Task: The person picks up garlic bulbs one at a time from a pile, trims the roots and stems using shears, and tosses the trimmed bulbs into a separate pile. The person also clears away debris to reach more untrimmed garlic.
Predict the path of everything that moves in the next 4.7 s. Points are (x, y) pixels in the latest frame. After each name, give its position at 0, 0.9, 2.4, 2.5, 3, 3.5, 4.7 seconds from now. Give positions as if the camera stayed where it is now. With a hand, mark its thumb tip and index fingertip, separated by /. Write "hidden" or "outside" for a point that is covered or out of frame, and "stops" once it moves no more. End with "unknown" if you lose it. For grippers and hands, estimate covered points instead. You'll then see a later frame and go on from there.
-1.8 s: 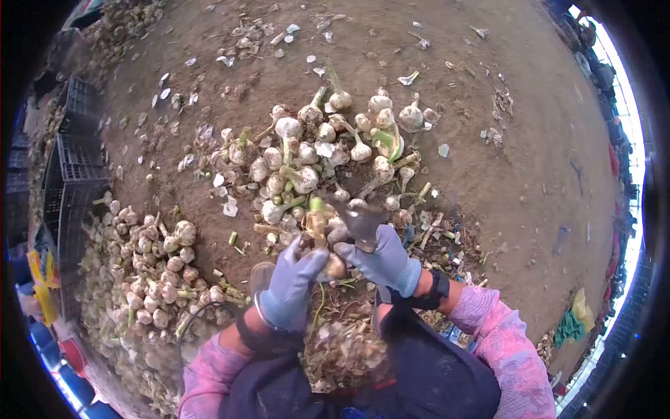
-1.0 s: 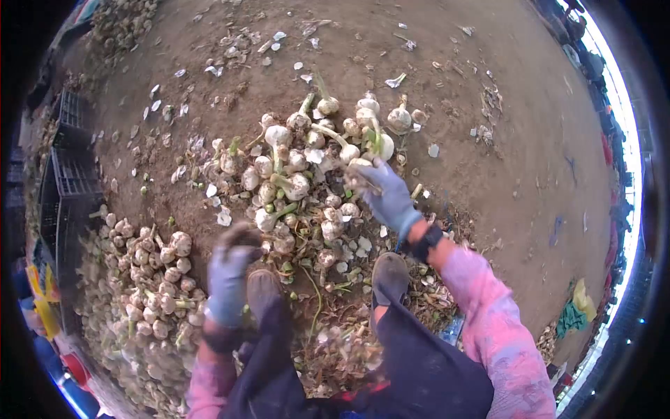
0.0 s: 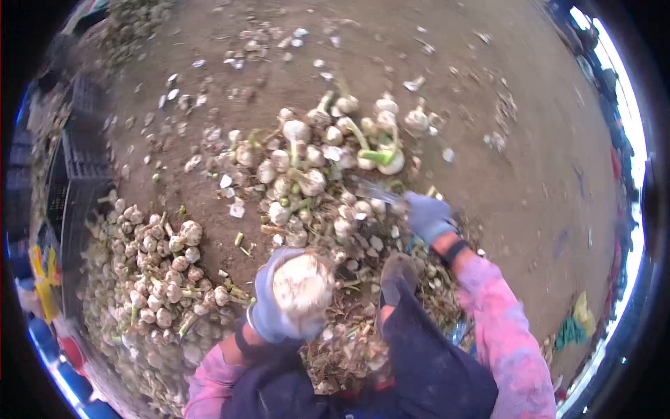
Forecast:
metal garlic trimming blade: (377, 193) (306, 279) (360, 171) (357, 185) (341, 273) (312, 288) (369, 204)
garlic bulb: (303, 284) (307, 246) hidden hidden hidden hidden hidden
large garlic bulb with green stem: (390, 160) (390, 160) (388, 157) (390, 161) (308, 235) (309, 253) (159, 344)
left hand: (320, 286)/(313, 249) (323, 281)/(323, 258) (178, 254)/(198, 238) (256, 226)/(285, 228) (322, 263)/(298, 204) (314, 271)/(320, 243) (127, 320)/(131, 291)
right hand: (400, 207)/(402, 201) (334, 267)/(337, 251) (373, 179)/(366, 169) (372, 198)/(367, 185) (357, 258)/(358, 236) (343, 264)/(339, 242) (385, 216)/(384, 213)

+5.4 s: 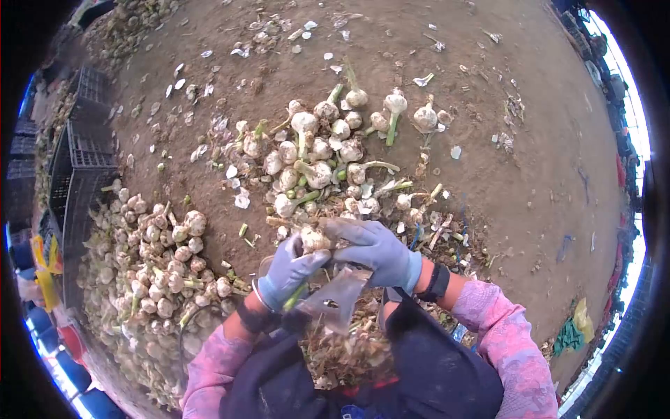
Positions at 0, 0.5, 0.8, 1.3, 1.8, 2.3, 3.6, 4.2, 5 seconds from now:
metal garlic trimming blade: (338, 295) (321, 271) (389, 200) (351, 214) (380, 201) (374, 241) (333, 257) (388, 207) (354, 241)
garlic bulb with green stem: (313, 243) (321, 244) (299, 257) (311, 267) (345, 258) (330, 279) hidden hidden hidden
small garlic bulb: (404, 201) (404, 201) (404, 201) (404, 201) (404, 201) (404, 201) (338, 234) (334, 281) (329, 254)
left hand: (326, 252)/(326, 232) (330, 268)/(329, 234) (320, 275)/(311, 242) (330, 281)/(327, 258) (340, 253)/(338, 225) (335, 256)/(342, 254) (341, 265)/(360, 241) (344, 291)/(344, 259) (333, 241)/(336, 234)
right hand: (345, 271)/(340, 253) (352, 257)/(347, 239) (401, 217)/(402, 212) (377, 223)/(381, 218) (350, 243)/(342, 232) (373, 242)/(373, 236) (365, 247)/(357, 229) (402, 218)/(405, 216) (355, 256)/(356, 242)

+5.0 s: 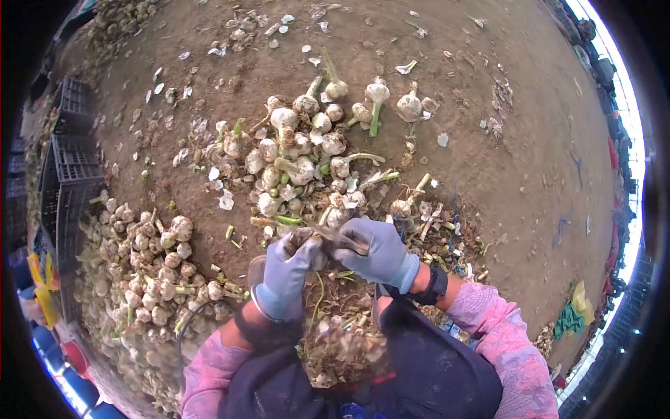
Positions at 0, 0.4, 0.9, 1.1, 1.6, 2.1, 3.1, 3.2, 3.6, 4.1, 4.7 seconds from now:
metal garlic trimming blade: (337, 240) (345, 235) (351, 228) (359, 164) (349, 170) (300, 261) (289, 278) (289, 277) (371, 203) (341, 211) (369, 125)
small garlic bulb: (312, 255) (314, 268) (310, 286) (155, 257) hidden hidden hidden hidden hidden hidden hidden
garlic bulb with curved stem: (339, 167) (339, 167) (339, 167) (339, 167) (322, 204) (296, 229) (287, 245) (286, 245) (281, 256) (323, 240) hidden
left hand: (315, 240)/(318, 232) (312, 242)/(324, 247) (305, 266)/(330, 273) (149, 250)/(161, 236) (312, 232)/(304, 205) (284, 227)/(310, 218) (294, 246)/(303, 227) (303, 254)/(301, 227) (308, 279)/(300, 239) (320, 230)/(323, 229) (99, 281)/(106, 263)
right hand: (338, 255)/(339, 240) (354, 245)/(353, 234) (354, 232)/(353, 227) (371, 181)/(370, 172) (334, 213)/(333, 195) (333, 245)/(328, 227) (327, 250)/(322, 240) (328, 250)/(322, 240) (365, 207)/(368, 204) (333, 242)/(331, 232) (370, 129)/(369, 117)

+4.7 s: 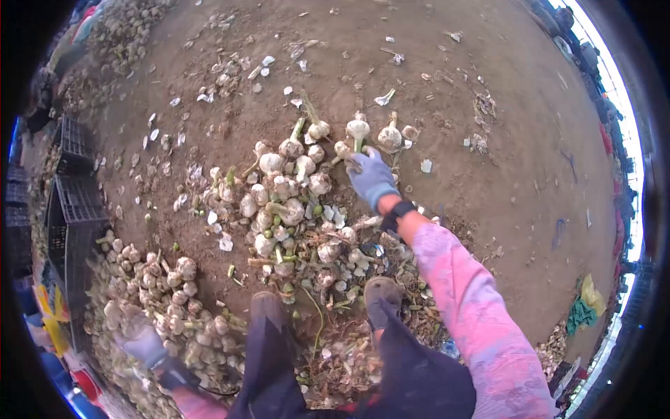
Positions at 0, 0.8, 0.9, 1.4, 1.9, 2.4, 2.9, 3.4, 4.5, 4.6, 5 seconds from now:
metal garlic trimming blade: (351, 163) (321, 269) (306, 274) (300, 290) (298, 299) (364, 222) (331, 254) (375, 128) (362, 212) (352, 240) (333, 261)
white garlic bulb with green stem: (357, 129) (283, 256) (291, 254) (288, 267) (278, 274) (270, 290) (308, 289) hidden hidden hidden hidden
garlic bulb with short stem: (389, 138) (389, 138) (389, 138) (389, 138) (389, 138) (389, 138) (389, 138) (388, 138) (299, 312) (281, 279) (306, 279)
left hand: (113, 318)/(119, 302) (280, 267)/(296, 254) (301, 272)/(302, 250) (281, 261)/(308, 257) (308, 295)/(293, 259) (304, 308)/(292, 266) (314, 273)/(315, 259) (126, 311)/(119, 306) (305, 317)/(293, 268) (294, 298)/(286, 256) (296, 275)/(303, 256)
right hand: (351, 168)/(350, 156) (329, 288)/(315, 265) (339, 273)/(326, 249) (324, 279)/(320, 265) (324, 280)/(318, 262) (358, 225)/(354, 221) (326, 268)/(319, 256) (397, 142)/(393, 125) (371, 224)/(377, 223) (352, 244)/(351, 239) (319, 266)/(318, 259)

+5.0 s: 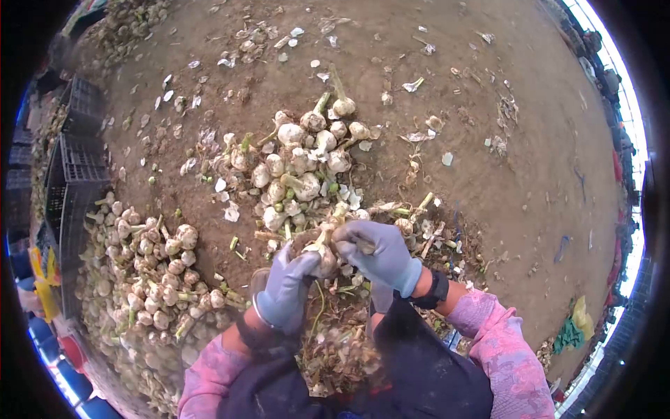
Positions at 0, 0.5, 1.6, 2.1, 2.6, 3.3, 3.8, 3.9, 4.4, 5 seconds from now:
metal garlic trimming blade: (354, 242) hidden (298, 273) (296, 267) (342, 203) (297, 264) (295, 214) (292, 193) (288, 312) (284, 280)
garlic bulb: (338, 161) (339, 160) (298, 246) (286, 244) (319, 263) (269, 295) (199, 289) (134, 291) hidden hidden
garlic bulb with thick stem: (307, 186) (307, 186) (307, 186) (307, 186) (307, 186) (307, 186) (307, 186) (309, 191) (284, 229) (289, 244)
left hand: (312, 253)/(320, 233) (110, 290)/(114, 260) (314, 279)/(327, 267) (301, 276)/(306, 252) (327, 282)/(319, 232) (285, 286)/(288, 279) (177, 275)/(189, 255) (124, 288)/(127, 269) (272, 241)/(292, 228) (302, 301)/(297, 250)
right hand: (339, 245)/(337, 238) (344, 167)/(347, 150) (333, 261)/(325, 243) (322, 261)/(321, 244) (333, 246)/(321, 240) (325, 260)/(316, 249) (308, 218)/(306, 209) (313, 197)/(306, 188) (303, 285)/(282, 275) (317, 263)/(314, 247)

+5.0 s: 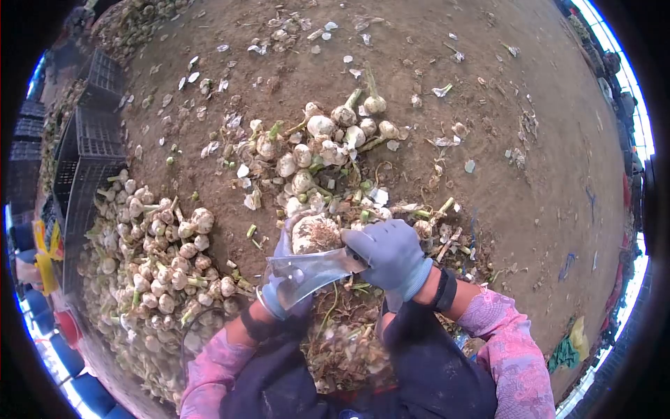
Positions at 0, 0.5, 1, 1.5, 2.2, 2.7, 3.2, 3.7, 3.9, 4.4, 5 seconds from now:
metal garlic trimming blade: (313, 271) (354, 202) (370, 221) (379, 203) (325, 315) (314, 265) (372, 188) (370, 231) (336, 166) (315, 123) (301, 254)
garlic bulb with thick stem: (315, 236) (301, 259) (338, 259) (220, 288) hidden hidden hidden hidden hidden hidden hidden
white garlic bulb: (354, 136) (354, 136) (354, 136) (354, 136) (318, 226) (323, 238) (352, 266) (303, 272) (162, 253) hidden hidden
large white garlic bulb: (320, 127) (320, 127) (320, 127) (320, 127) (320, 127) (320, 127) (320, 127) (320, 127) (320, 127) (317, 138) (295, 222)
left hand: (327, 294)/(324, 243) (332, 286)/(295, 236) (340, 263)/(333, 224) (179, 271)/(195, 238) (321, 234)/(328, 226) (333, 273)/(347, 263) (358, 272)/(342, 215) (298, 248)/(310, 239) (140, 251)/(147, 225) (240, 198)/(250, 186) (291, 240)/(308, 209)
right hand: (348, 257)/(347, 240) (376, 220)/(380, 214) (351, 238)/(343, 233) (381, 210)/(382, 207) (337, 294)/(322, 282) (349, 255)/(345, 237) (350, 234)/(338, 231) (372, 235)/(370, 230) (353, 177)/(351, 172) (321, 137)/(316, 118) (339, 239)/(327, 222)

